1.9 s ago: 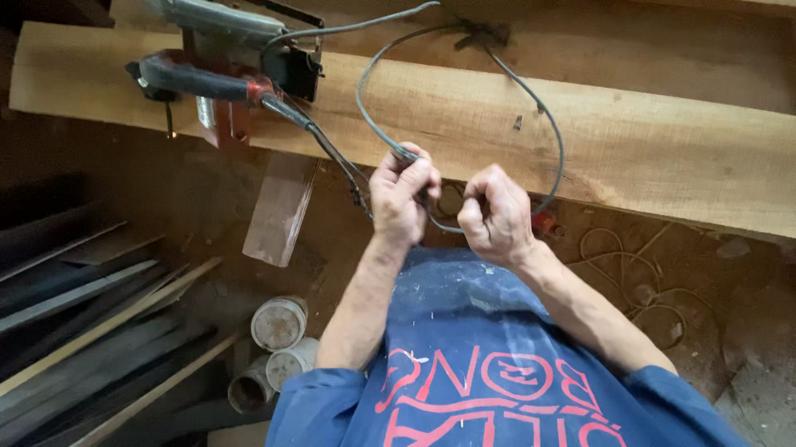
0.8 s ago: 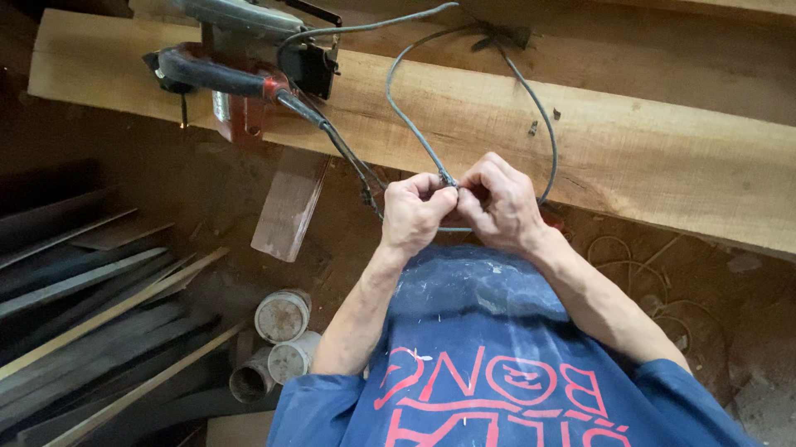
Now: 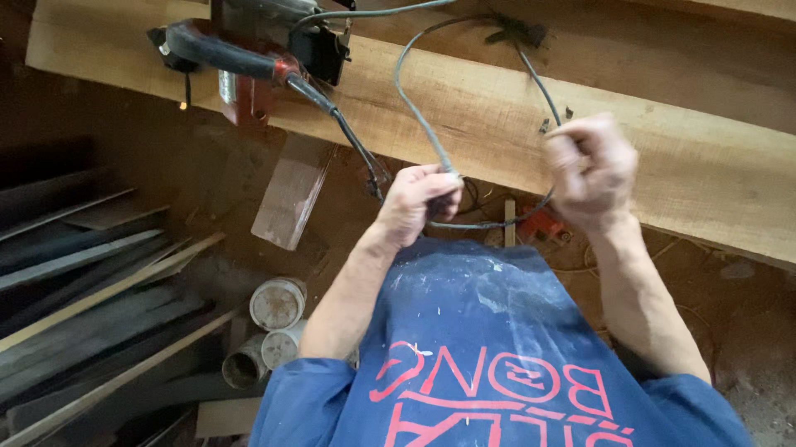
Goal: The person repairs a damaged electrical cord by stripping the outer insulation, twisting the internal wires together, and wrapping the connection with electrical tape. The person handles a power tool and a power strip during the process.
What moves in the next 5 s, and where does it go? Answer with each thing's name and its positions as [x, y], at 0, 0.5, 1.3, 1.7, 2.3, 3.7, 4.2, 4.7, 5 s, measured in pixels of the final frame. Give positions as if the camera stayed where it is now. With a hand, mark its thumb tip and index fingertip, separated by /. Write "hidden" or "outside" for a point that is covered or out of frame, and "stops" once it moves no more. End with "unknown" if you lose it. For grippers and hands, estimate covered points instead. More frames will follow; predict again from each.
grey power cord with black plug: [446, 166] [463, 169] [509, 157] [493, 163] [493, 141] [512, 148] [519, 141] [527, 138] [548, 119]
left hand: [447, 179]/[451, 192] [479, 191]/[464, 184] [489, 152]/[461, 180] [496, 133]/[487, 170] [448, 123]/[466, 149] [505, 164]/[515, 151] [511, 144]/[522, 125] [515, 149]/[520, 124] [535, 134]/[548, 121]
right hand: [552, 133]/[554, 138] [476, 189]/[470, 177] [529, 153]/[536, 172] [510, 160]/[513, 187] [507, 141]/[505, 168] [527, 158]/[520, 156] [531, 156]/[541, 143] [538, 167]/[544, 152] [553, 139]/[557, 129]

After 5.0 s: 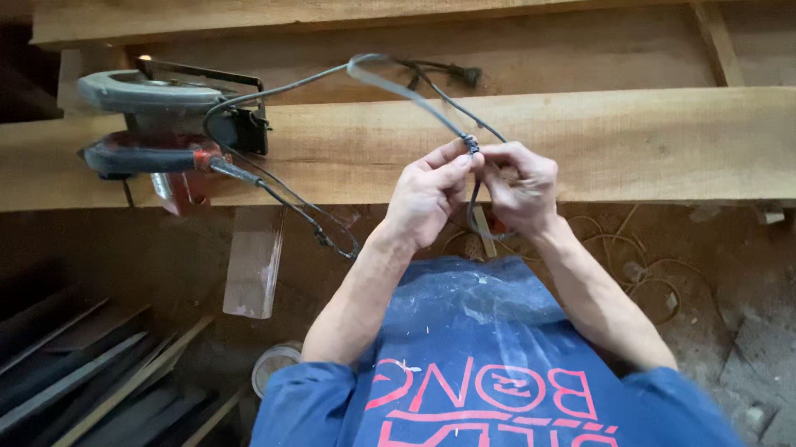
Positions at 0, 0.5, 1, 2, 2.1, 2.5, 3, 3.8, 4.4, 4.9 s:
grey power cord with black plug: [470, 144] [469, 162] [463, 166] [485, 176] [486, 173] [493, 170] [487, 166] [479, 165] [484, 158] [484, 160]
left hand: [463, 160]/[472, 144] [447, 180]/[467, 162] [468, 176]/[464, 157] [488, 194]/[487, 183] [490, 188]/[488, 178] [493, 192]/[494, 184] [491, 187]/[492, 183] [483, 189]/[480, 175] [483, 181]/[482, 172] [484, 168]/[494, 165]
right hand: [479, 160]/[479, 151] [479, 186]/[476, 175] [467, 190]/[471, 181] [499, 194]/[503, 190] [497, 187]/[498, 188] [510, 188]/[507, 183] [502, 184]/[504, 176] [497, 178]/[497, 183] [494, 176]/[494, 176] [501, 183]/[510, 175]

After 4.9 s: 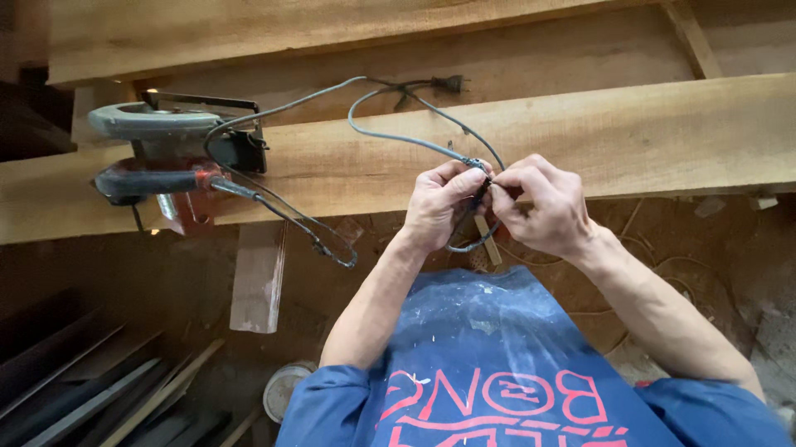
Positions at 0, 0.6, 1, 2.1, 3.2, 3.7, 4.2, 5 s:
grey power cord with black plug: [475, 164] [473, 170] [483, 174] [522, 193] [511, 187] [535, 160] [430, 112] [351, 142]
left hand: [476, 172]/[485, 169] [483, 179]/[489, 170] [486, 188]/[491, 188] [523, 180]/[526, 181] [528, 198]/[519, 201] [498, 104]/[516, 124] [336, 41]/[362, 65] [298, 88]/[323, 91]
right hand: [492, 186]/[500, 177] [498, 187]/[496, 180] [511, 203]/[502, 189] [554, 201]/[553, 190] [524, 218]/[533, 217] [542, 173]/[535, 161] [435, 146]/[438, 147] [345, 151]/[360, 174]

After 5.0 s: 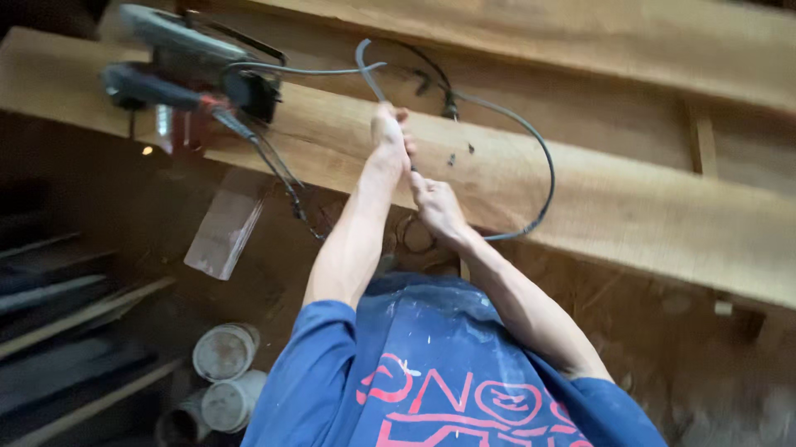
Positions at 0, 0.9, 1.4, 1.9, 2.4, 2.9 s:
grey power cord with black plug: [412, 165] [534, 156] [559, 244] hidden hidden hidden
left hand: [385, 101]/[407, 112] [468, 130]/[481, 150] [546, 303]/[532, 316] [525, 342]/[538, 348] [533, 361]/[527, 365] [526, 311]/[507, 314]
right hand: [413, 175]/[417, 200] [593, 180]/[602, 200] [585, 352]/[609, 354] outside/[505, 441] outside outside

